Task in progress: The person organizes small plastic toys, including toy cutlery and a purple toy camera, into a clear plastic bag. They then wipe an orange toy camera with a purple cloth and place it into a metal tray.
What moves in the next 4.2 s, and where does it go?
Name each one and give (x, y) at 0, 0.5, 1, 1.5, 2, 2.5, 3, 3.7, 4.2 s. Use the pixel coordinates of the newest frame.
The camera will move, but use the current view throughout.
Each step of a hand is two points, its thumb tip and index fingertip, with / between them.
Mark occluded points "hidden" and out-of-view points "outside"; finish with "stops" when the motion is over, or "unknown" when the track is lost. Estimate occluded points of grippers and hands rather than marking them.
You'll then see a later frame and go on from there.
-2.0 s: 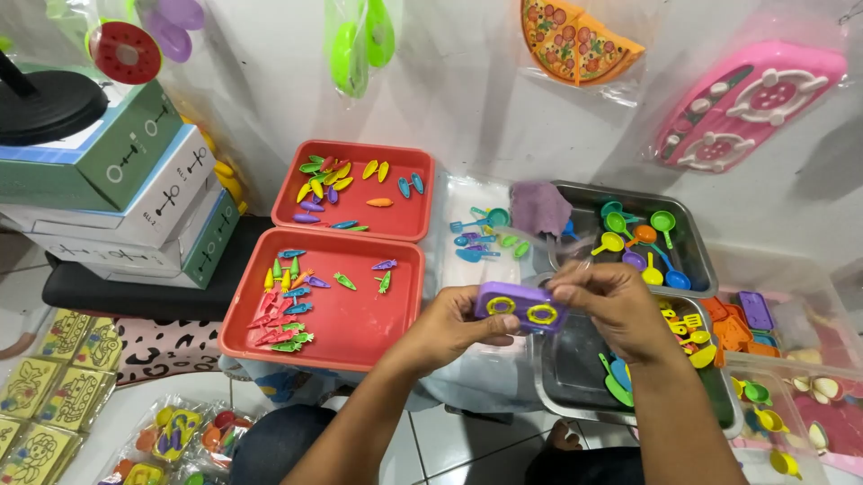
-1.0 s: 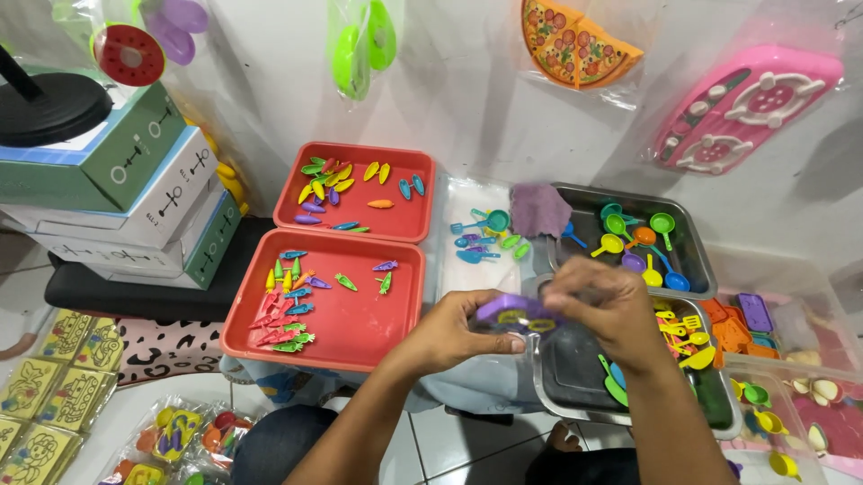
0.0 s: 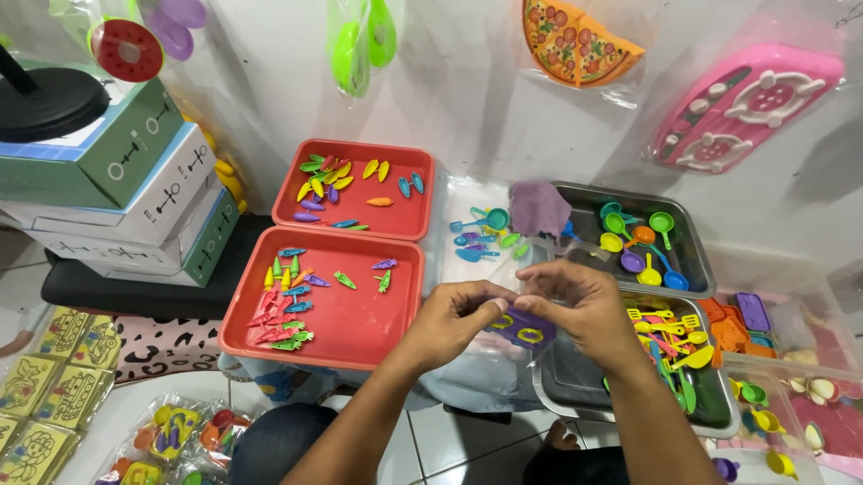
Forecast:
purple toy stove with yellow rings (toy camera): (519, 329) (500, 318) (519, 322) (517, 317) (504, 321) (511, 330) (499, 322) (500, 325) (506, 314)
clear plastic bag: (537, 286) (518, 258) (551, 262) (544, 263) (536, 275) (552, 282) (542, 254) (531, 243) (527, 236)
left hand: (500, 307)/(514, 298) (483, 271)/(501, 275) (509, 336)/(512, 323) (509, 340)/(515, 312) (516, 346)/(521, 306) (516, 341)/(524, 315) (508, 317)/(515, 294) (501, 301)/(514, 290) (500, 301)/(505, 284)
right hand: (519, 307)/(520, 276) (521, 304)/(520, 295) (529, 296)/(532, 293) (527, 302)/(527, 298) (529, 314)/(531, 310) (543, 296)/(539, 284) (531, 309)/(536, 292) (527, 313)/(531, 300) (537, 291)/(537, 278)

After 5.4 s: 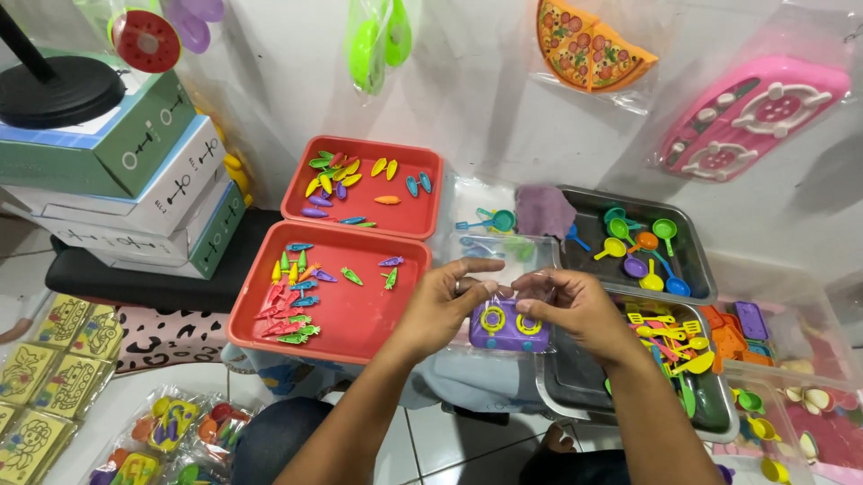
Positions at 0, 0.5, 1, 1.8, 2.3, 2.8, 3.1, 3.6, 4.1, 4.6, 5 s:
purple toy stove with yellow rings (toy camera): (510, 326) (510, 331) (513, 310) (473, 397) (467, 386) (461, 403) (461, 404) (449, 404) (444, 407) (442, 407) (452, 404)
clear plastic bag: (510, 286) (509, 287) (510, 271) (472, 321) (468, 314) (466, 330) (466, 330) (449, 329) (451, 334) (448, 333) (460, 342)
blue toy cutlery set: (480, 247) (480, 247) (480, 247) (480, 247) (480, 247) (480, 247) (480, 247) (501, 231) (502, 256) (525, 253) (499, 298)
left hand: (492, 289)/(500, 262) (491, 284)/(497, 261) (492, 294)/(501, 278) (455, 248)/(468, 230) (462, 250)/(472, 234) (457, 264)/(464, 248) (456, 262)/(460, 250) (440, 257)/(447, 243) (447, 262)/(455, 248) (443, 263)/(451, 249) (492, 286)/(489, 265)
right hand: (523, 309)/(518, 289) (528, 311)/(527, 285) (529, 305)/(529, 277) (493, 378)/(475, 354) (499, 393)/(475, 353) (523, 263)/(526, 254) (509, 271)/(511, 257) (552, 240)/(554, 232) (527, 249)/(532, 246) (560, 225)/(562, 211) (515, 266)/(511, 252)

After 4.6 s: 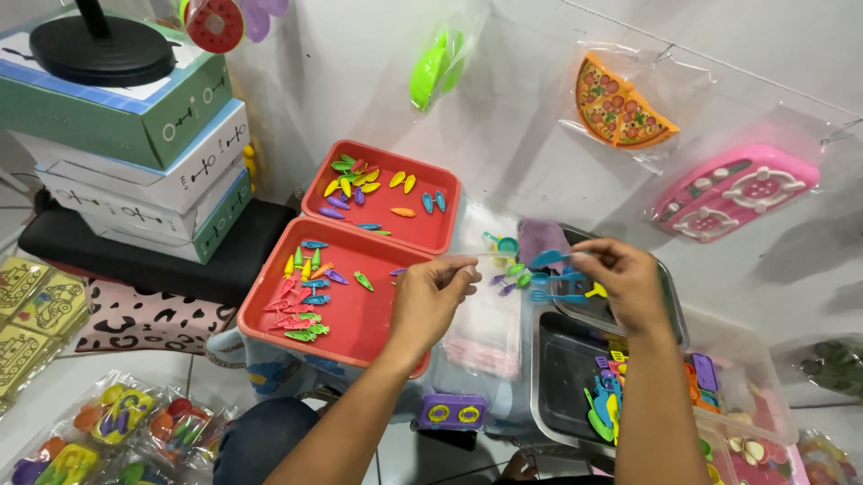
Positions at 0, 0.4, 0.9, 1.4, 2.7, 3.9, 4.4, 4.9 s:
purple toy stove with yellow rings (toy camera): (453, 412) (459, 411) (471, 399) (483, 395) (476, 399) (487, 407) (494, 396) (498, 395)
clear plastic bag: (465, 342) (472, 352) (486, 350) (497, 348) (496, 348) (500, 355) (512, 344) (520, 340)
blue toy cutlery set: (553, 276) (525, 315) (538, 310) (557, 310) (573, 307) (540, 314) (556, 307) (557, 316)
left hand: (470, 275)/(478, 262) (511, 303)/(507, 283) (514, 305)/(513, 292) (521, 311)/(526, 290) (526, 325)/(524, 295) (525, 315)/(528, 297) (531, 338)/(532, 328) (532, 353)/(538, 342)
right hand: (574, 256)/(576, 243) (529, 288)/(527, 274) (538, 305)/(539, 283) (553, 292)/(557, 276) (569, 304)/(581, 301) (540, 308)/(540, 297) (566, 298)/(561, 287) (573, 289)/(564, 282)

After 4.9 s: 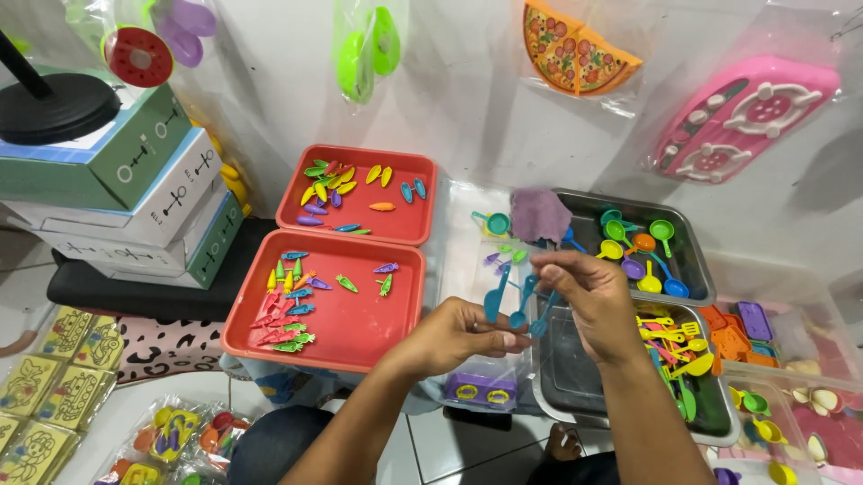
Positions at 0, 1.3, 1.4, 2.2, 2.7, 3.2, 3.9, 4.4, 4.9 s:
purple toy stove with yellow rings (toy camera): (481, 392) (494, 323) (488, 316) (490, 322) (485, 322) (494, 337) (509, 335) stops
clear plastic bag: (499, 330) (511, 272) (496, 266) (491, 281) (488, 276) (504, 287) (521, 280) (522, 289) (532, 297)
blue toy cutlery set: (519, 302) (509, 275) (497, 268) (490, 267) (487, 268) (503, 286) (516, 279) (517, 290) (516, 295)
left hand: (512, 343)/(521, 329) (499, 314)/(495, 310) (489, 300)/(486, 301) (486, 322)/(485, 306) (486, 319)/(483, 306) (496, 344)/(500, 314) (492, 325)/(504, 324) (493, 346)/(499, 329) (491, 350)/(504, 310)
right hand: (547, 267)/(537, 262) (519, 302)/(520, 281) (509, 310)/(516, 293) (512, 289)/(516, 292) (507, 295)/(504, 286) (529, 279)/(522, 269) (534, 273)/(537, 257) (554, 271)/(537, 256) (525, 293)/(530, 283)

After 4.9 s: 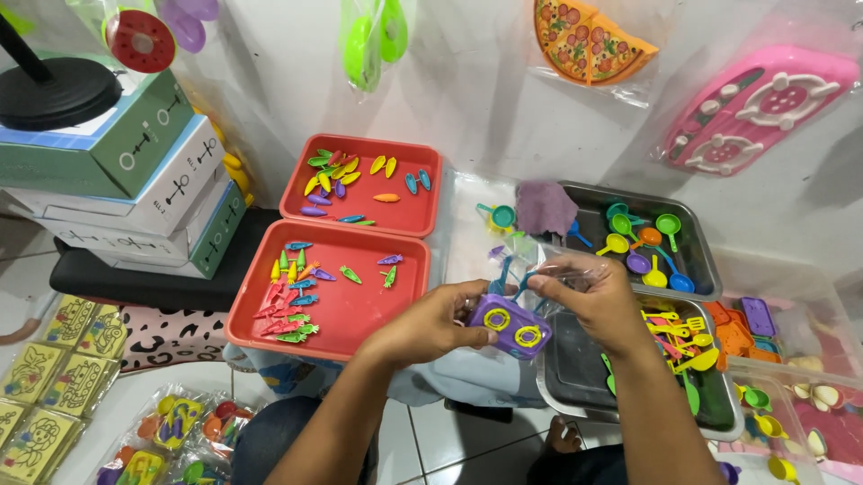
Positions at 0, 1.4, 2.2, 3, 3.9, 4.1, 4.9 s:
purple toy stove with yellow rings (toy camera): (511, 327) (524, 320) (525, 324) (505, 309) (500, 311) (503, 313) (510, 313)
clear plastic bag: (537, 290) (552, 284) (552, 282) (537, 266) (508, 275) (512, 275) (528, 277)
left hand: (494, 342)/(508, 302) (509, 332)/(513, 297) (507, 335)/(516, 298) (504, 323)/(498, 290) (508, 327)/(498, 303) stops

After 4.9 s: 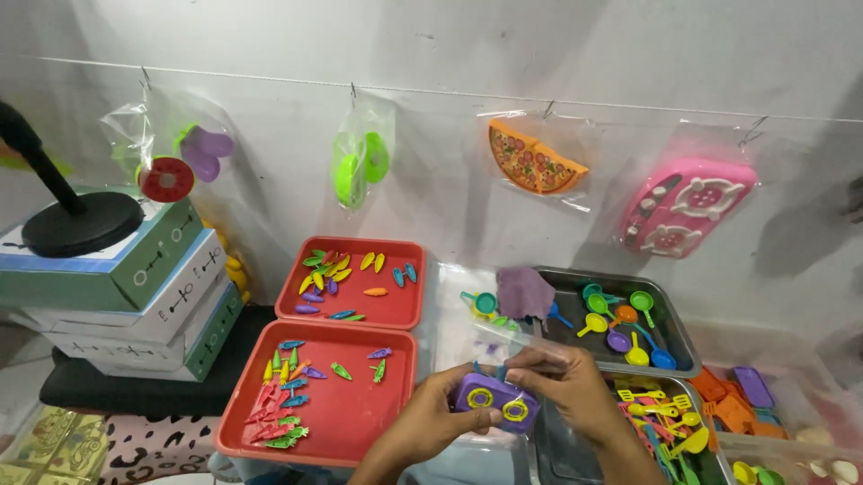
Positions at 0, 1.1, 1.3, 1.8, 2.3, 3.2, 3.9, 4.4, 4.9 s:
purple toy stove with yellow rings (toy camera): (496, 403) (491, 393) (491, 448) (464, 450) (450, 457) (456, 448) (460, 442) (466, 448) (491, 437)
clear plastic bag: (510, 365) (491, 363) (480, 392) (458, 388) (443, 397) (462, 408) (469, 398) (494, 378) (522, 373)
blue toy cutlery set: (500, 373) (492, 374) (483, 422) (458, 424) (448, 432) (463, 422) hidden hidden hidden
pair of small purple toy vegetables: (486, 343) (486, 343) (486, 343) (486, 343) (483, 342) (506, 373) (491, 373) (506, 353) (518, 392)
left hand: (495, 420)/(494, 391) (490, 414)/(486, 357) (459, 362)/(462, 327) (452, 345)/(459, 333) (443, 345)/(449, 330) (493, 392)/(491, 378) (495, 389)/(492, 373) (498, 423)/(490, 351) (512, 418)/(517, 403)
right hand: (512, 380)/(510, 371) (511, 386)/(505, 375) (499, 423)/(493, 417) (479, 419)/(468, 359) (494, 355)/(487, 341) (522, 370)/(518, 358) (506, 378)/(501, 369) (520, 369)/(546, 296) (554, 365)/(525, 311)

